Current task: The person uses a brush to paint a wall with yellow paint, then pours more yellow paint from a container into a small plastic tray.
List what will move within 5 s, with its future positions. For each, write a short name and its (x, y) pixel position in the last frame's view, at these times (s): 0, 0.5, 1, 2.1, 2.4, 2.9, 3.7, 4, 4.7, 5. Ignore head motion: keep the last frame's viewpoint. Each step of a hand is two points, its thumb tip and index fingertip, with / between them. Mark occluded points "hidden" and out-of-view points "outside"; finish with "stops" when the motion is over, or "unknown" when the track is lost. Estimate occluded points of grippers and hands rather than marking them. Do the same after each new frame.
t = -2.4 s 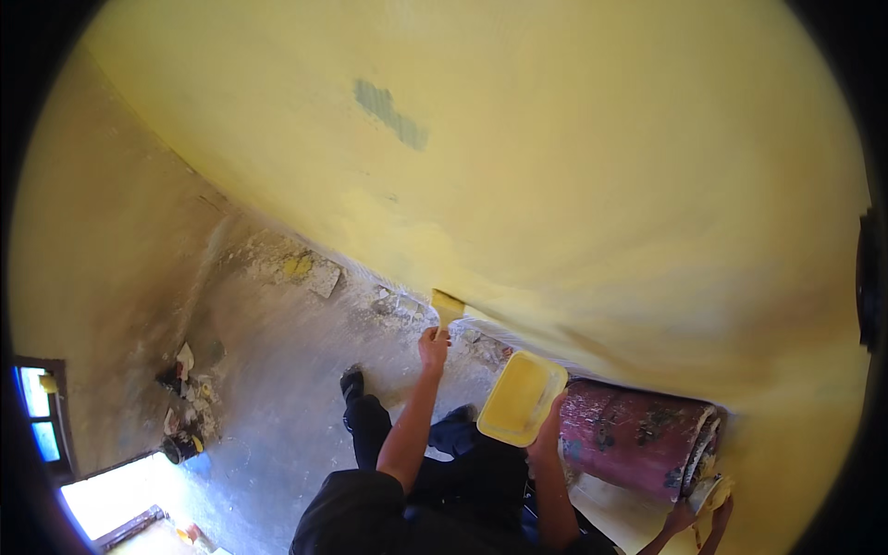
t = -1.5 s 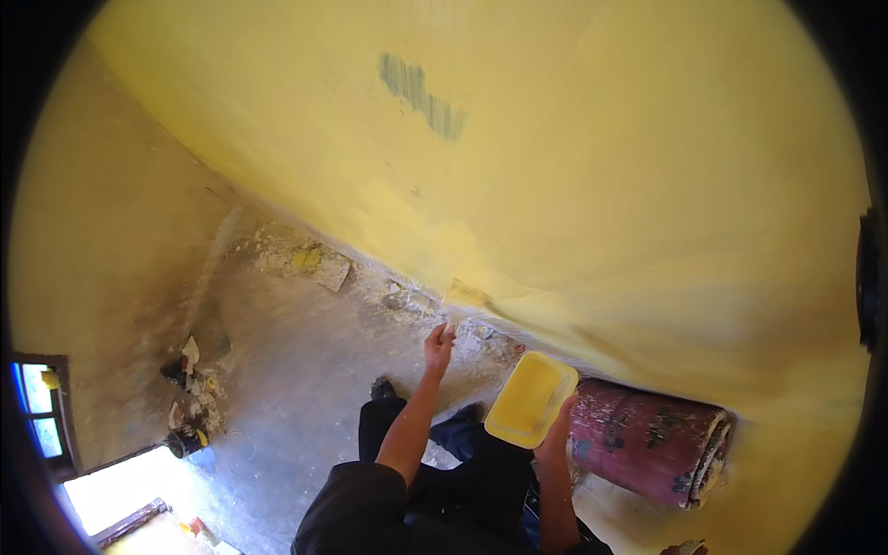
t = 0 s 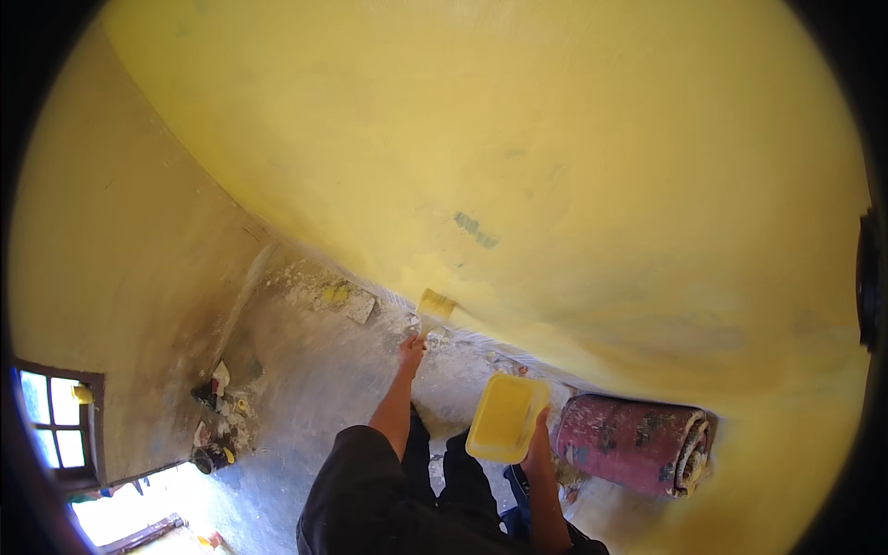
wide paintbrush: (431, 316) (422, 283) outside hidden outside (383, 169) (338, 173) (308, 62) (380, 316) (367, 349)
small yellow plastic tray: (508, 418) (499, 416) (500, 370) (505, 372) (503, 375) (513, 373) (517, 371) (508, 371) (479, 373) (442, 374)
left hand: (423, 335)/(425, 339) (413, 293)/(422, 307) (329, 69)/(396, 79) unknown
right hand: (546, 408)/(521, 400) (539, 403)/(513, 394) (542, 350)/(508, 346) (544, 352)/(504, 347) (542, 356)/(507, 352) (554, 353)/(516, 347) (556, 353)/(519, 348) (544, 351)/(509, 348) (520, 356)/(487, 349) (486, 356)/(453, 348)

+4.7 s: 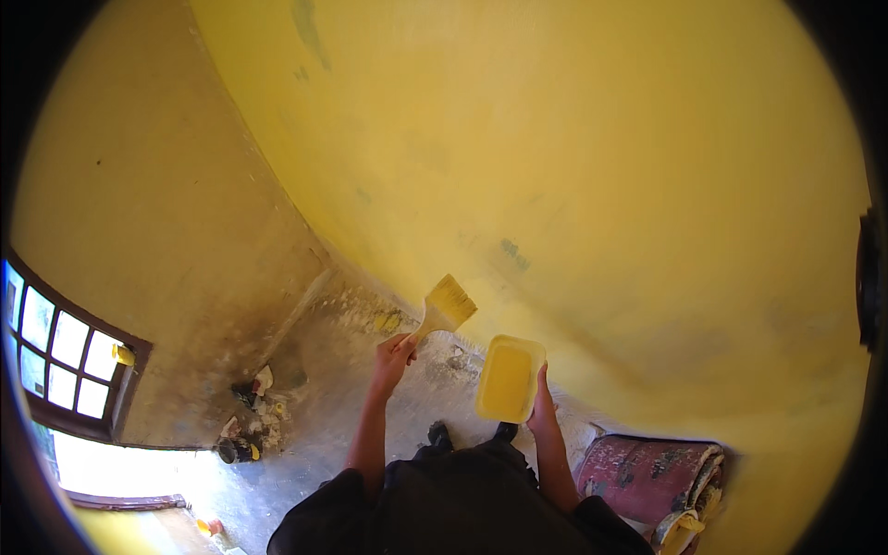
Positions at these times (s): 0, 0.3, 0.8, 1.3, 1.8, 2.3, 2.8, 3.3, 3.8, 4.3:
wide paintbrush: (436, 319) (425, 334) (397, 359) (303, 391) (242, 420) (188, 387) (165, 362) (164, 360) (156, 369) (170, 374)
small yellow plastic tray: (511, 379) (479, 373) (441, 378) (368, 391) (285, 408) (223, 385) (195, 369) (179, 369) (169, 377) (168, 382)
left hand: (415, 338)/(419, 340) (395, 356)/(395, 348) (369, 388)/(365, 373) (292, 421)/(287, 403) (237, 444)/(234, 428) (188, 414)/(181, 400) (169, 390)/(160, 379) (171, 384)/(161, 373) (145, 399)/(138, 385) (142, 356)/(130, 360)
right hand: (546, 365)/(519, 360) (517, 359)/(491, 354) (471, 353)/(452, 355) (392, 368)/(377, 371) (295, 383)/(287, 389) (225, 359)/(225, 370) (197, 345)/(200, 353) (185, 352)/(186, 356) (173, 367)/(178, 367) (168, 374)/(177, 373)

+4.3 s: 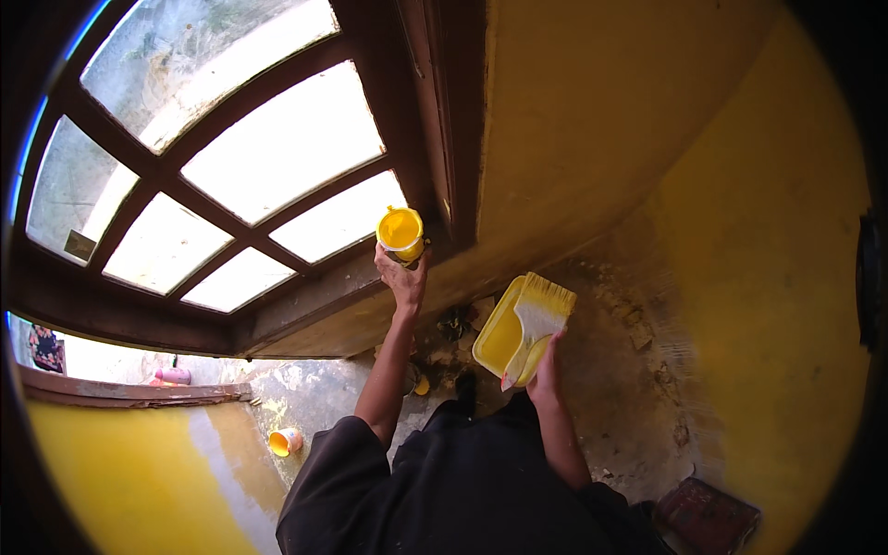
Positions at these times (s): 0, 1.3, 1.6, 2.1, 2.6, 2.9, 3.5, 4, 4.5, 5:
wide paintbrush: (534, 323) (515, 314) (511, 315) (511, 313) (516, 319) (516, 324) (512, 326) (509, 323) (506, 326) (501, 330)
small yellow plastic tray: (516, 330) (496, 320) (496, 322) (492, 322) (498, 327) (498, 330) (494, 332) (492, 331) (490, 333) (485, 337)
yellow paint container: (401, 233) (447, 304) (449, 308) (456, 310) (463, 312) (469, 316) (468, 318) (460, 313) (449, 310) (446, 317)
left hand: (428, 251)/(378, 242) (433, 321)/(444, 274) (431, 323)/(451, 275) (439, 313)/(472, 281) (443, 310)/(484, 286) (445, 313)/(489, 292) (447, 324)/(487, 295) (448, 337)/(458, 279) (448, 339)/(441, 282) (452, 346)/(442, 291)
right hand: (560, 333)/(539, 322) (544, 320)/(516, 307) (540, 317)/(511, 305) (538, 317)/(510, 303) (539, 323)/(515, 310) (539, 326)/(517, 313) (535, 325)/(515, 313) (532, 325)/(509, 311) (531, 325)/(507, 314) (522, 329)/(502, 319)

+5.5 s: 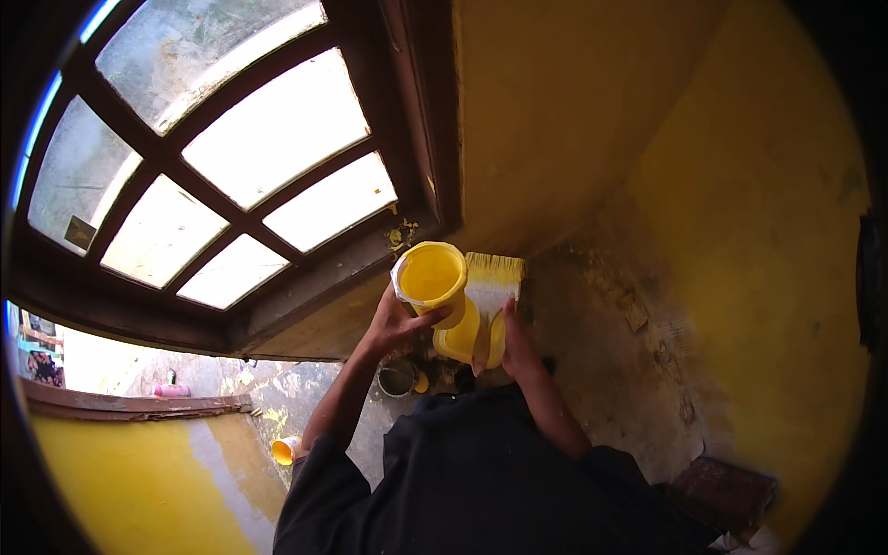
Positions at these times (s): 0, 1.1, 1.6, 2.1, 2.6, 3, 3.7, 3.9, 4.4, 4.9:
wide paintbrush: (488, 304) (482, 302) (484, 294) (479, 301) (483, 316) (494, 331) (463, 373) (447, 373) (433, 378) (438, 384)
small yellow plastic tray: (473, 314) (467, 309) (470, 302) (466, 311) (469, 322) (480, 338) (454, 378) (438, 378) (425, 381) (430, 386)
yellow paint container: (431, 283) (387, 265) (393, 264) (381, 227) (380, 220) stops
left hand: (449, 312)/(433, 266) (415, 285)/(382, 255) (419, 280)/(391, 252) (402, 235)/(370, 222) (401, 230)/(365, 224) (398, 247)/(351, 245) (377, 395)/(375, 396) (385, 396)/(384, 399) (408, 376)/(404, 372) (404, 378)/(403, 380)
right hand: (512, 299)/(490, 296) (502, 298)/(486, 297) (503, 293)/(486, 291) (499, 300)/(487, 297) (503, 315)/(491, 311) (513, 333)/(502, 327) (477, 372)/(470, 364) (459, 373)/(453, 366) (440, 376)/(439, 371) (445, 382)/(443, 379)

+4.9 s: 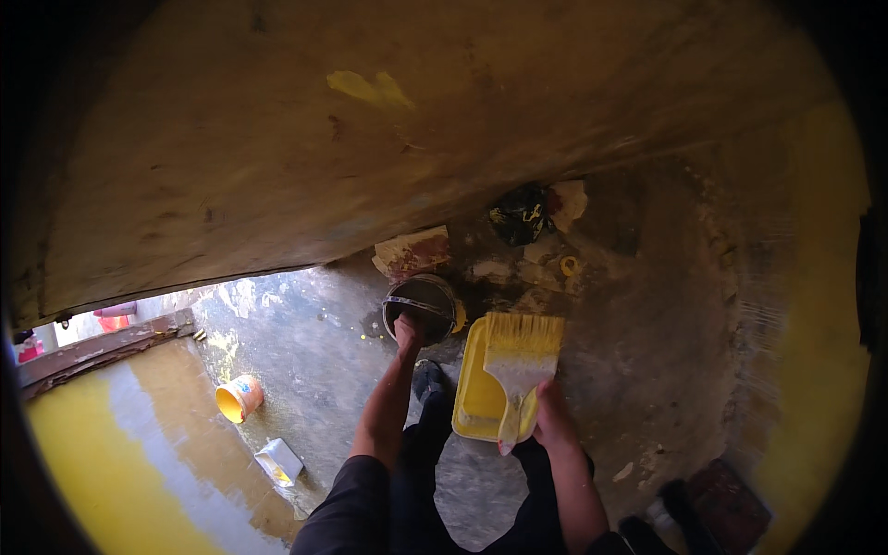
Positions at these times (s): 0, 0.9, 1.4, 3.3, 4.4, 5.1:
wide paintbrush: (518, 377) (529, 365) (542, 374) (532, 383) (558, 387) (546, 396)
small yellow plastic tray: (498, 379) (508, 367) (520, 377) (510, 391) (535, 398) (523, 409)
clear plastic cup: hidden hidden (412, 312) (476, 466) (455, 480) (452, 495)
left hand: (420, 313)/(418, 314) (422, 308)/(419, 313) (413, 331)/(412, 330) (469, 546)/(464, 539) (451, 510)/(466, 410) (465, 527)/(438, 461)
right hand: (544, 384)/(523, 359) (560, 369)/(539, 343) (579, 377)/(547, 347) (599, 378)/(550, 343) (617, 380)/(568, 350) (608, 390)/(558, 361)

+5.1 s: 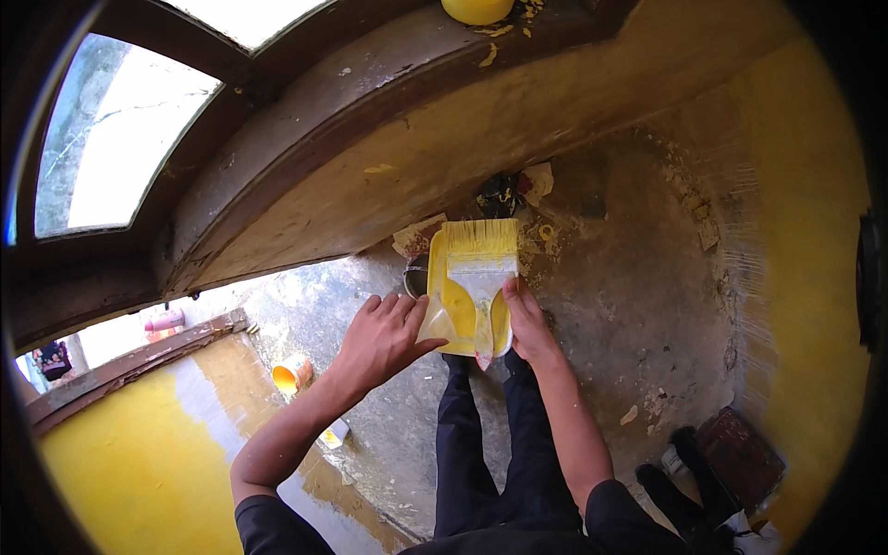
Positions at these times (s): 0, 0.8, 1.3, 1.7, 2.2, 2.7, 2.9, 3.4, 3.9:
wide paintbrush: (481, 286) (484, 286) (483, 288) (481, 292) (482, 289) (498, 284) (502, 282) (503, 276) (492, 280)
small yellow plastic tray: (470, 293) (473, 292) (472, 292) (470, 295) (471, 292) (488, 286) (494, 284) (494, 279) (483, 281)
clear plastic cup: (431, 319) (436, 317) (433, 323) (429, 325) (428, 320) (423, 301) (415, 282) (425, 292) hidden
left hand: (441, 342)/(423, 299) (443, 339)/(428, 311) (440, 341)/(418, 321) (447, 333)/(407, 329) (449, 335)/(417, 316) (434, 320)/(412, 279) (420, 297)/(398, 269) (432, 296)/(418, 282) (431, 285)/(427, 269)
right hand: (509, 278)/(490, 271) (510, 278)/(492, 270) (510, 280)/(493, 272) (507, 283)/(491, 275) (509, 281)/(493, 273) (521, 280)/(509, 270) (524, 279)/(513, 268) (522, 272)/(512, 265) (510, 274)/(502, 267)

